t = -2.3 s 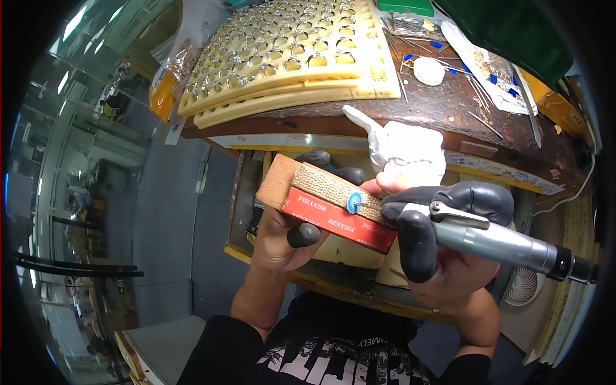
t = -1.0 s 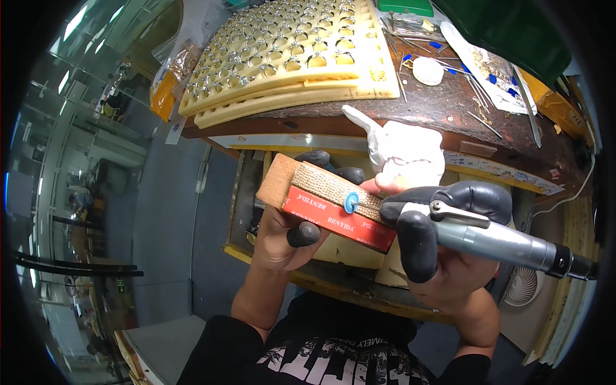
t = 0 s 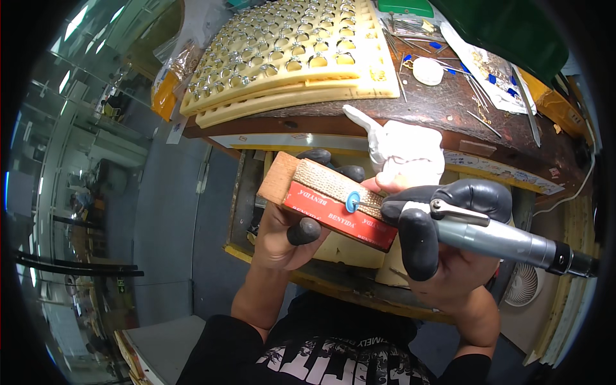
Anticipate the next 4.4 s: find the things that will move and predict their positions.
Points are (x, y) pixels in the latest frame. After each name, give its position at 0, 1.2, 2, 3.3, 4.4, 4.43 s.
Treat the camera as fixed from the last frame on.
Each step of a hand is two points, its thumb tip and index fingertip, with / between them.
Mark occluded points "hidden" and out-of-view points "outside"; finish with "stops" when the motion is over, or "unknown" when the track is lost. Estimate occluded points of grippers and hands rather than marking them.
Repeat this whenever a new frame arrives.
right hand: (384, 249)/(383, 208) (386, 247)/(387, 207) (387, 242)/(387, 205) (387, 239)/(386, 211) (389, 234)/(391, 210) (388, 234)/(391, 210)

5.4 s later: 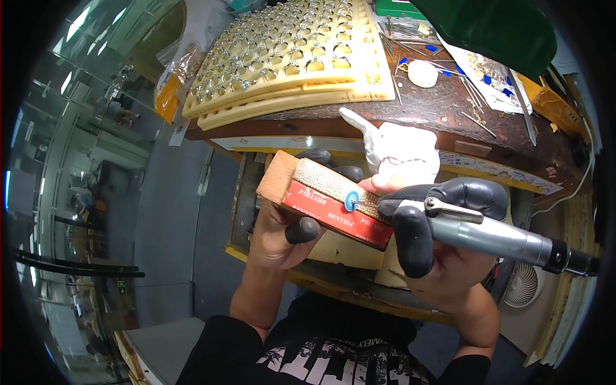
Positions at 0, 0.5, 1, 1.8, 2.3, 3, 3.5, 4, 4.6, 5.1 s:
right hand: (385, 242)/(386, 208) (383, 238)/(386, 209) (382, 242)/(386, 208) (381, 236)/(384, 207) (384, 234)/(387, 206) (384, 227)/(391, 205) (385, 233)/(391, 207) (387, 236)/(390, 201) (386, 232)/(389, 199) (389, 227)/(392, 199)

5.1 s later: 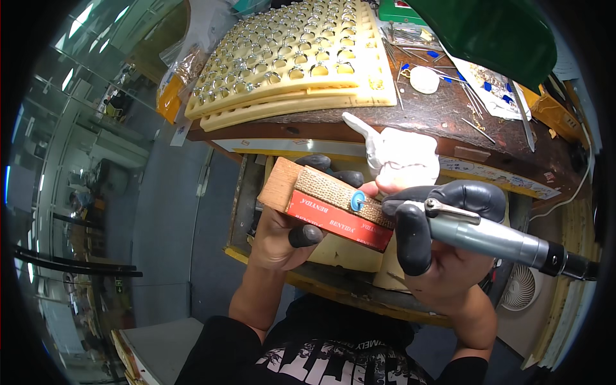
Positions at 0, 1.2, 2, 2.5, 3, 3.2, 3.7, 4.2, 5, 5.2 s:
right hand: (389, 231)/(392, 203) (385, 226)/(390, 202) (386, 223)/(394, 203) stops

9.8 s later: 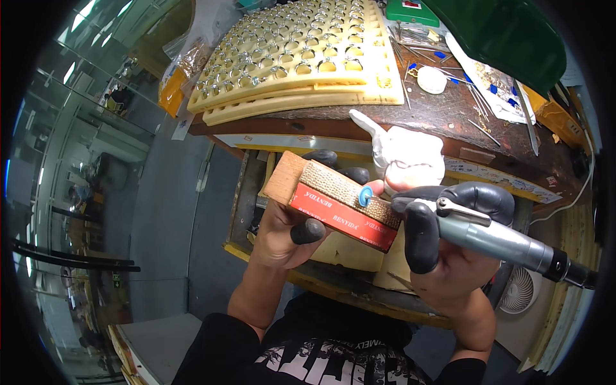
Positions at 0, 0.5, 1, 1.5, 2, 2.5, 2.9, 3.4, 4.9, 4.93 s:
right hand: (400, 216)/(404, 206) (405, 212)/(400, 207) (404, 214)/(401, 206) (407, 212)/(400, 206) (399, 220)/(403, 206) (398, 224)/(404, 206) (401, 218)/(401, 208) (409, 213)/(400, 209) stops

